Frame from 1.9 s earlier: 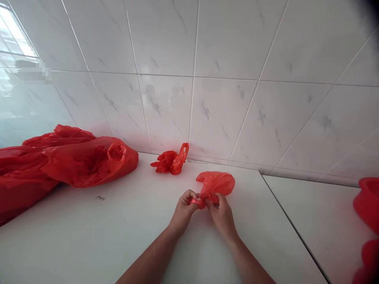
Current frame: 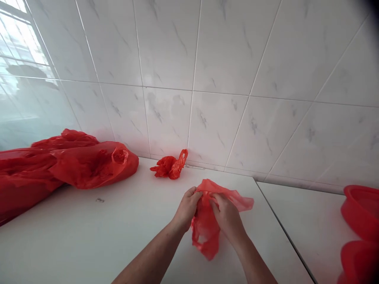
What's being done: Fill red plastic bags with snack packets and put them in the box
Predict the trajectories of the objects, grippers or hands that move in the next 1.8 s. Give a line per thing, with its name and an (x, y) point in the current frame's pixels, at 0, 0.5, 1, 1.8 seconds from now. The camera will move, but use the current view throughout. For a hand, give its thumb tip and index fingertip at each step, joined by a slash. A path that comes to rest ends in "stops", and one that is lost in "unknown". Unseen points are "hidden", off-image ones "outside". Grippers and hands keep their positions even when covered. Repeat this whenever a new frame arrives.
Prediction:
small red plastic bag: (212, 211) (213, 236) (212, 234) (210, 242)
left hand: (202, 194)/(197, 198) (200, 210)/(204, 207) (188, 219)/(195, 217) (186, 216)/(191, 220)

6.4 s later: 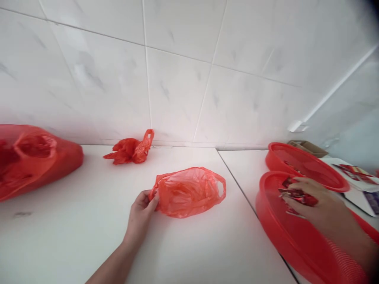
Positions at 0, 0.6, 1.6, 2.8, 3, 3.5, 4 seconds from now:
small red plastic bag: (188, 192) (184, 195) (185, 176) (184, 198) (183, 197) (184, 194) (183, 193)
handful of red snack packets: (298, 195) (176, 194) (175, 188) hidden hidden hidden hidden
left hand: (159, 196)/(158, 196) (157, 196)/(156, 197) (152, 145)/(146, 148) (174, 170)/(172, 176) (174, 173)/(171, 177) (168, 189)/(168, 192) (175, 197)/(173, 180)
right hand: (284, 196)/(289, 193) (202, 185)/(203, 175) (232, 145)/(231, 145) (184, 175)/(173, 179) (181, 175)/(175, 166) (186, 164)/(182, 162) (198, 165)/(196, 167)

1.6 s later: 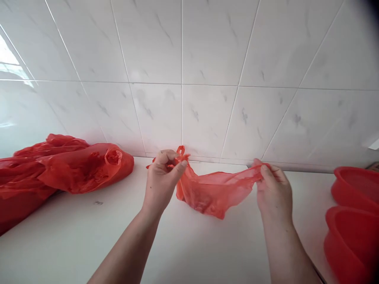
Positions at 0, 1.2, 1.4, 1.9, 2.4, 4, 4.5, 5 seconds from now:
small red plastic bag: (212, 192) (211, 214) (210, 213) (211, 211) (210, 208) hidden hidden hidden
small red plastic bag: (174, 163) (174, 163) (174, 163) (174, 163) (174, 163) (174, 163) (176, 169) (201, 179)
crumpled red plastic bag: (160, 164) (160, 164) (160, 164) (160, 164) (160, 164) (160, 164) (157, 166) (146, 161)
left hand: (186, 162)/(181, 164) (202, 185)/(200, 190) (202, 188)/(200, 191) (196, 202)/(196, 205) (202, 211)/(201, 194) unknown
right hand: (264, 165)/(264, 165) (212, 191)/(201, 193) (208, 191)/(203, 181) (214, 180)/(210, 178) (227, 183)/(224, 184) (210, 188)/(209, 185) (178, 184)/(174, 174) (212, 192)/(211, 195)

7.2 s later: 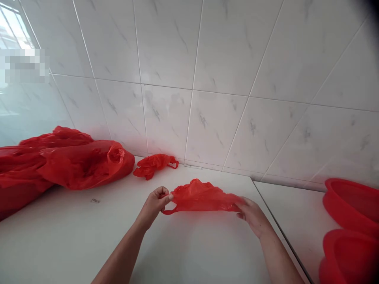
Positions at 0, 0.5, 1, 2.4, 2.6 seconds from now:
small red plastic bag: (203, 198) (205, 199) (196, 208) (201, 202) (202, 207)
left hand: (174, 196)/(168, 196) (180, 199)/(182, 201) (166, 193)/(165, 198) (203, 227)/(212, 233) (186, 210)/(192, 204)
right hand: (235, 203)/(232, 199) (234, 197)/(235, 202) (225, 210)/(224, 216) unknown

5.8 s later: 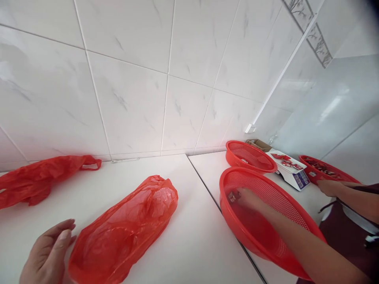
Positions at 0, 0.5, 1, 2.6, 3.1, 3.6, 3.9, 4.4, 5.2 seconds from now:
small red plastic bag: (124, 230) (124, 230) (124, 230) (124, 230) (124, 230) (124, 230) (124, 230) (126, 222) (109, 209)
handful of red snack packets: hidden hidden (212, 188) (124, 226) (124, 226) (124, 226) (124, 226) (108, 226) hidden
handful of red snack packets: hidden hidden hidden hidden hidden (198, 208) (125, 229) (128, 221) hidden

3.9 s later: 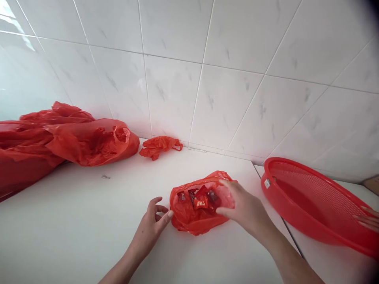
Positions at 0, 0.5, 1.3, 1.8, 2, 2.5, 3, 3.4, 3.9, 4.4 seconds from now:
small red plastic bag: (200, 205) (209, 195) (208, 179) (213, 189) (212, 198) (217, 199) (214, 198) (215, 200) (210, 198) (213, 202)
left hand: (171, 210)/(164, 199) (170, 182)/(167, 172) (169, 144)/(175, 129) (193, 144)/(196, 138) (219, 157)/(218, 148) (217, 181)/(216, 184) (213, 172)/(209, 177) (212, 178)/(209, 182) (186, 208)/(184, 210) (206, 205)/(217, 188)
right hand: (223, 201)/(222, 181) (242, 177)/(244, 181) (261, 167)/(261, 160) (263, 158)/(253, 166) (221, 167)/(214, 164) (225, 163)/(220, 177) (219, 178)/(214, 170) (221, 175)/(214, 171) (230, 172)/(229, 171) (231, 178)/(231, 177)

